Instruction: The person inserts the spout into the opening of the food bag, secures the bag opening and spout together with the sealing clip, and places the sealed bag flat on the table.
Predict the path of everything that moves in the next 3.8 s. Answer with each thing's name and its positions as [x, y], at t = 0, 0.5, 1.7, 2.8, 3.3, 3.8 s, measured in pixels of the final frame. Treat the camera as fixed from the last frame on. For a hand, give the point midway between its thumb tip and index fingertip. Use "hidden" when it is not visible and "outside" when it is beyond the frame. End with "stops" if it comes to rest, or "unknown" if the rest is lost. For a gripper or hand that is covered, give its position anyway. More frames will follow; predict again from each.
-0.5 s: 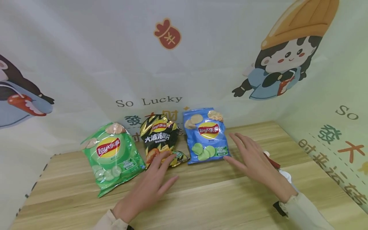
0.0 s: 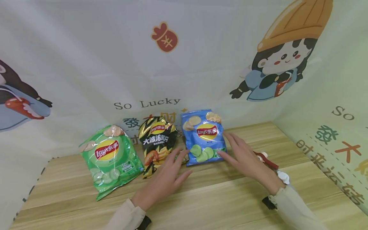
blue Lay's chip bag: [204, 137] [204, 137] [208, 143] [208, 135] [202, 139] [192, 155]
left hand: [186, 156] [189, 151] [188, 149] [186, 144] [182, 149] [173, 164]
right hand: [214, 140] [211, 136] [211, 147] [210, 142] [207, 147] [199, 163]

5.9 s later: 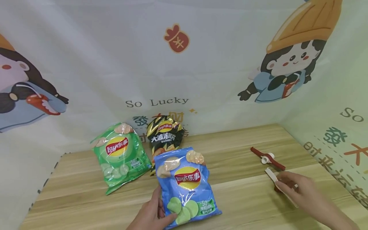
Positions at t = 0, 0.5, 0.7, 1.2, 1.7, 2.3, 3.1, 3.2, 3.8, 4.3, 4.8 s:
white sealing clip: [275, 181] [280, 187] [278, 185] [277, 184] [275, 181] [266, 173] [237, 163] [231, 162] [202, 160] [200, 162] [199, 165]
red spout: [278, 188] [283, 184] [282, 184] [282, 182] [277, 178] [268, 170] [239, 159] [233, 158] [203, 156] [199, 162] [199, 164]
left hand: [168, 192] [168, 192] [168, 192] [168, 193] [169, 193] [163, 184] [174, 178] [177, 178] [182, 158] [178, 160] [176, 164]
right hand: [262, 177] [277, 189] [278, 194] [278, 191] [277, 186] [268, 178] [243, 168] [237, 167] [213, 165] [215, 166] [207, 166]

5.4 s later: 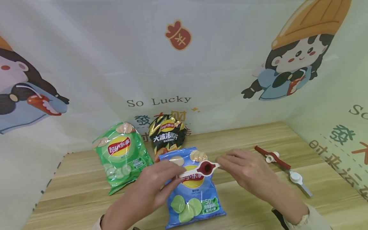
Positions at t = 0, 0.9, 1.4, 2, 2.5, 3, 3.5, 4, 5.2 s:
white sealing clip: [202, 171] [206, 170] [211, 188] [201, 190] [201, 205] [204, 214] [207, 221] [210, 225] [213, 226]
red spout: [206, 168] [206, 167] [213, 181] [211, 186] [209, 188] [214, 183] [217, 164] [209, 154] [212, 151]
left hand: [181, 173] [187, 171] [195, 178] [191, 183] [189, 175] [185, 184] [189, 209] [189, 221] [186, 170]
right hand: [211, 162] [207, 166] [206, 176] [205, 183] [205, 186] [209, 179] [211, 162] [204, 152] [207, 149]

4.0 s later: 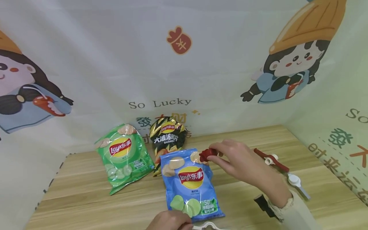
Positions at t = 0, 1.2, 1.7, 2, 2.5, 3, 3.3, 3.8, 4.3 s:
blue Lay's chip bag: [191, 186] [191, 186] [193, 187] [191, 186] [189, 187] [184, 182] [183, 176] [181, 175] [183, 180]
red spout: [208, 155] [211, 152] [213, 151] [212, 151] [207, 147] [207, 147] [205, 150] [203, 155] [198, 156]
left hand: [188, 221] [185, 171] [187, 152] [184, 149] [182, 149] [177, 146] [176, 146] [175, 149] [189, 156]
right hand: [203, 153] [206, 150] [208, 149] [207, 149] [202, 140] [203, 142] [201, 146] [197, 151] [192, 155]

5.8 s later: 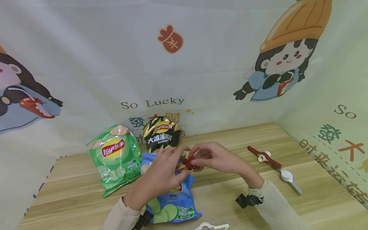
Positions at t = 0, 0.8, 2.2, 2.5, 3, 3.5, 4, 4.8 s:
blue Lay's chip bag: [174, 192] [167, 196] [170, 187] [171, 189] [176, 189] stops
red spout: [188, 163] [187, 169] [182, 157] [184, 159] [187, 156] [185, 156] [181, 153] [180, 152]
left hand: [187, 158] [177, 168] [174, 161] [176, 163] [179, 157] [183, 153] [179, 154] [178, 153]
right hand: [186, 157] [181, 165] [178, 156] [179, 156] [182, 153] [188, 146] [200, 206] outside

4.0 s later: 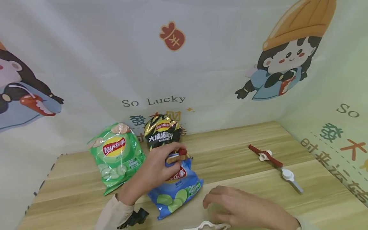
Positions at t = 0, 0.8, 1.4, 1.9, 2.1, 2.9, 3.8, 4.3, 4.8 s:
blue Lay's chip bag: [175, 185] [175, 185] [174, 185] [175, 184] [175, 185] [175, 184] [179, 189] [180, 190] [182, 191]
white sealing clip: [207, 225] [203, 222] [214, 201] [212, 168] [206, 163] [196, 158] [192, 170] stops
red spout: [182, 152] [181, 151] [180, 151] [180, 151] [181, 152] [183, 152] [191, 159] [195, 163] [195, 162]
left hand: [180, 153] [179, 151] [179, 151] [178, 152] [178, 152] [180, 153] [185, 157] [189, 158] [188, 156]
right hand: [201, 205] outside [214, 201] [214, 172] [208, 166] [197, 159] [195, 168] [191, 170] [189, 163]

